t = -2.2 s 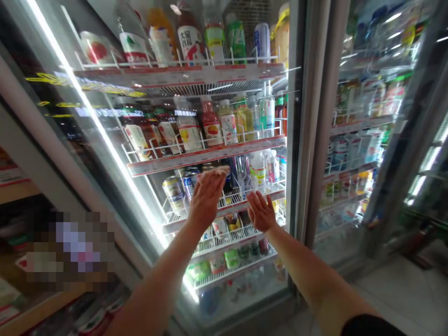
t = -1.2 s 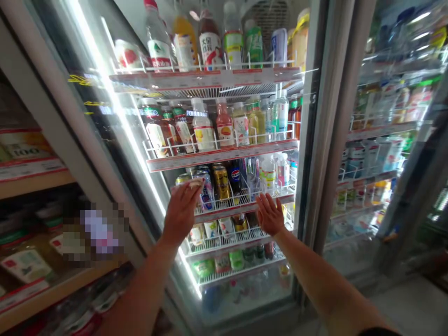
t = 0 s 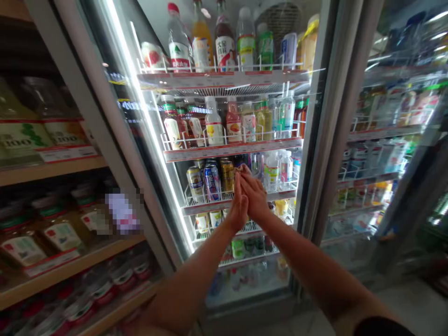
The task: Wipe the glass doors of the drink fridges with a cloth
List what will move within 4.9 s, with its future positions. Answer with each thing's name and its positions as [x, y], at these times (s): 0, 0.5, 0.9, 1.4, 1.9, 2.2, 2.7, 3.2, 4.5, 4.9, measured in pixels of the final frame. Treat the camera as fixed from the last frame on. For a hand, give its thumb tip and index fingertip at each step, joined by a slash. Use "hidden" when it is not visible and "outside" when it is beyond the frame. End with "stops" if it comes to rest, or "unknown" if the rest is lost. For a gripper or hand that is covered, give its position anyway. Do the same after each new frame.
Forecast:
small beige cloth: [242, 174] [263, 167] [251, 169] [254, 158] [269, 156] [257, 126] [228, 122] [245, 174] [286, 206] [271, 206]
left hand: [243, 199]/[235, 176] [221, 196]/[222, 182] stops
right hand: [242, 191]/[243, 173] [267, 178]/[260, 164] [257, 174]/[245, 167] [255, 167]/[246, 155] [273, 160]/[267, 145] [259, 139]/[250, 119] [234, 141]/[218, 132] [260, 177]/[250, 172] [290, 206]/[288, 192] [281, 205]/[276, 195]

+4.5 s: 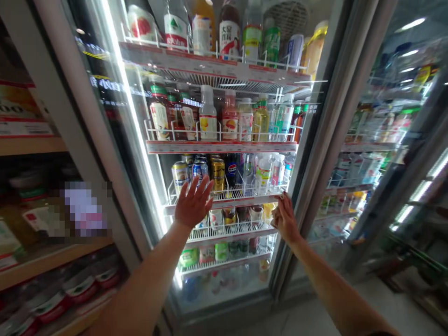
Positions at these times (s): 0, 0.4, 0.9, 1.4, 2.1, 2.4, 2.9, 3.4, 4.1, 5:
small beige cloth: [277, 211] [262, 210] [242, 212] [232, 214] [219, 221] [239, 202] [272, 201] [277, 199] [235, 152] [225, 99]
right hand: [280, 210]/[281, 197] [272, 209]/[269, 199] [247, 220]/[237, 213] [237, 222]/[226, 214] [226, 231]/[215, 224] [243, 215]/[232, 207] [274, 208]/[269, 196] [281, 203]/[280, 189] [240, 163]/[227, 148] [228, 118]/[212, 97]

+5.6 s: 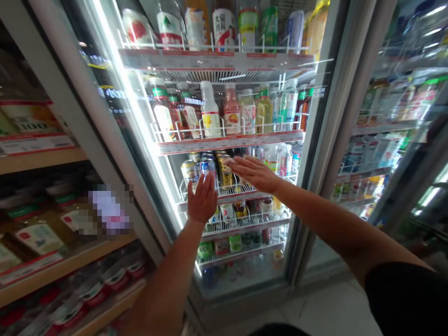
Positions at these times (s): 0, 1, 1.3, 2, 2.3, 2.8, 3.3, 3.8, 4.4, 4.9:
small beige cloth: [230, 163] [259, 157] [241, 179] [268, 163] [251, 177] [245, 186] [240, 187] [240, 191] [278, 174] [293, 165]
left hand: [216, 191]/[214, 177] [216, 191]/[214, 177] [216, 192]/[215, 176] [216, 192]/[215, 177] [216, 193]/[214, 177] [216, 193]/[214, 177] [216, 195]/[217, 179] [215, 195]/[216, 179] [217, 193]/[210, 177] [210, 194]/[200, 177]
right hand: [245, 167]/[231, 161] [265, 162]/[258, 153] [255, 182]/[244, 177] [272, 171]/[266, 159] [259, 181]/[250, 172] [251, 190]/[242, 181] [246, 189]/[238, 179] [247, 192]/[238, 182] [278, 181]/[278, 170] [293, 175]/[299, 162]

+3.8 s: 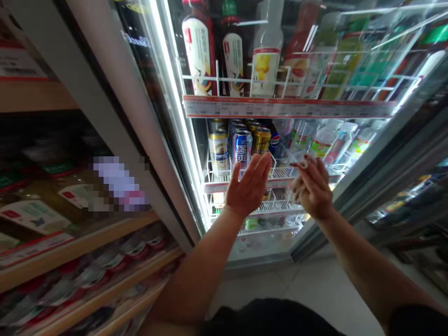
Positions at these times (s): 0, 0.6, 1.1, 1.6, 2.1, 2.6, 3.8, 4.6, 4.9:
small beige cloth: [298, 178] [355, 162] [376, 152] [399, 136] [394, 137] [384, 138] [358, 135] [442, 62] [384, 89]
left hand: [263, 180]/[272, 160] [260, 176]/[253, 154] [249, 175]/[241, 152] [258, 176]/[242, 153] [259, 177]/[243, 154] [261, 178]/[261, 155] [293, 131]/[299, 97] [307, 110]/[311, 66] [309, 110]/[311, 66]
right hand: [301, 180]/[304, 168] [344, 170]/[367, 157] [363, 165]/[399, 149] [386, 148]/[432, 126] [387, 148]/[422, 127] [365, 153]/[411, 124] [358, 143]/[394, 123] [405, 90]/outside [379, 114]/[406, 77]

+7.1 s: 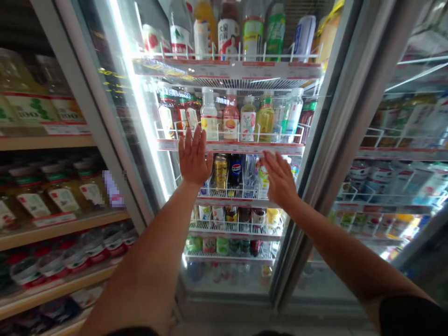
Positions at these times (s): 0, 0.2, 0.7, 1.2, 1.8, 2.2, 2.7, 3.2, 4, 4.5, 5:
small beige cloth: [261, 162] [264, 153] [254, 159] [236, 173] [248, 214] [284, 266] [359, 287] [353, 194] hidden hidden hidden
glass fridge door with metal frame: [223, 154] [223, 154] [223, 154] [223, 154] [223, 154] [223, 154] [235, 151] [260, 174] hidden hidden outside
left hand: [213, 152]/[204, 130] [212, 152]/[204, 130] [211, 153]/[204, 131] [211, 153]/[203, 131] [210, 151]/[201, 130] [279, 186]/[281, 175] [315, 192]/[312, 188] [343, 239]/[337, 238] unknown
right hand: [272, 176]/[266, 161] [272, 167]/[268, 151] [267, 169]/[259, 154] [255, 180]/[237, 171] [259, 221]/[245, 215] [282, 247]/[267, 236] [358, 254]/[343, 238] [360, 179]/[348, 161] unknown

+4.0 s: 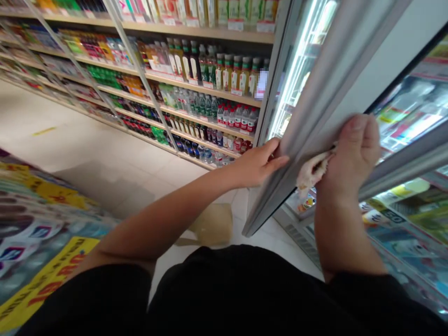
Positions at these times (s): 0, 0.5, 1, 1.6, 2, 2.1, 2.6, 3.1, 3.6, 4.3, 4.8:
small beige cloth: [310, 175] [227, 163] [235, 98] [243, 37] [229, 51] [227, 56] [222, 41] [214, 31] [217, 39] [222, 36] [234, 24]
glass fridge door with metal frame: [311, 98] [240, 84] [228, 85] [205, 75] [197, 70] [196, 70] [192, 64] [191, 62] [192, 64] [199, 66] [172, 19]
left hand: [289, 160]/[276, 160] [223, 114]/[225, 63] [247, 73]/[249, 20] [241, 84]/[225, 19] [222, 80]/[200, 22] [219, 81]/[195, 25] [202, 72]/[176, 29] [203, 82]/[184, 29] [208, 72]/[180, 25] [204, 79]/[182, 16] [188, 72]/[180, 7]
right hand: [357, 120]/[331, 127] [237, 111]/[227, 85] [231, 66]/[219, 36] [244, 62]/[239, 29] [235, 76]/[228, 49] [233, 79]/[226, 53] [225, 71]/[215, 46] [219, 59]/[206, 34] [230, 57]/[215, 36] [236, 62]/[219, 43] [233, 55]/[231, 26]

